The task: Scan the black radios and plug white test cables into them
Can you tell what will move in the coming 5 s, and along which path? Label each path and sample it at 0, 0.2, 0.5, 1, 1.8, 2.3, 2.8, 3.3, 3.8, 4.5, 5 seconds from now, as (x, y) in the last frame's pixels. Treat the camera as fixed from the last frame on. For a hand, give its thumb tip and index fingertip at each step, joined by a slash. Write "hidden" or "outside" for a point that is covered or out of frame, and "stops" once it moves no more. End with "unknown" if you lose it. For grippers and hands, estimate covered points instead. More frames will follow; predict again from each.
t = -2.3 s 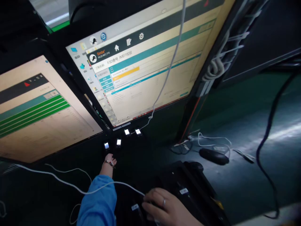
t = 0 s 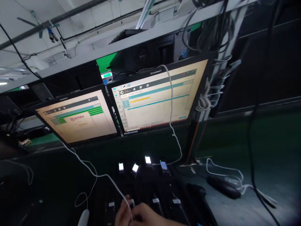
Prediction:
white test cable: (96, 175) (96, 178) (98, 181) (97, 184) (103, 185) (95, 181) (95, 178) (95, 178) (96, 179) (102, 176) (103, 178)
black handheld radio: (111, 212) (111, 212) (111, 212) (111, 212) (111, 212) (111, 212) (111, 212) (111, 212) (108, 219) outside outside
black barcode scanner: hidden hidden hidden (77, 206) outside (97, 225) (93, 217) hidden hidden hidden hidden
right hand: outside outside outside outside outside outside outside (126, 225)/outside (127, 223)/outside outside outside

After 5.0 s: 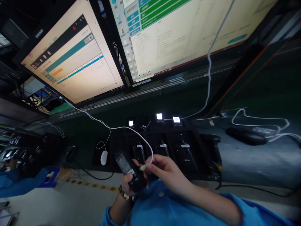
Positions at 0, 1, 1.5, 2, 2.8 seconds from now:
white test cable: (111, 128) (111, 127) (110, 125) (104, 119) (100, 118)
black handheld radio: (130, 171) (131, 169) (125, 152) (121, 141) hidden
left hand: (131, 174)/(140, 165) (139, 175)/(139, 163) unknown
right hand: (145, 164)/(146, 169) (142, 164)/(145, 166) (141, 163)/(144, 165) (141, 154)/(137, 149) (172, 118)/(167, 116)

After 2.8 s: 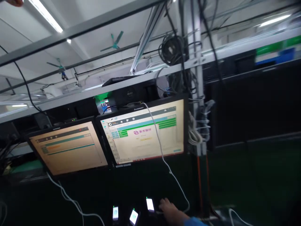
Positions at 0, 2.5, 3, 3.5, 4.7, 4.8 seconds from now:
white test cable: (164, 159) (158, 182) (178, 164) stops
right hand: (166, 216)/(160, 211) (149, 210)/(150, 206) outside unknown

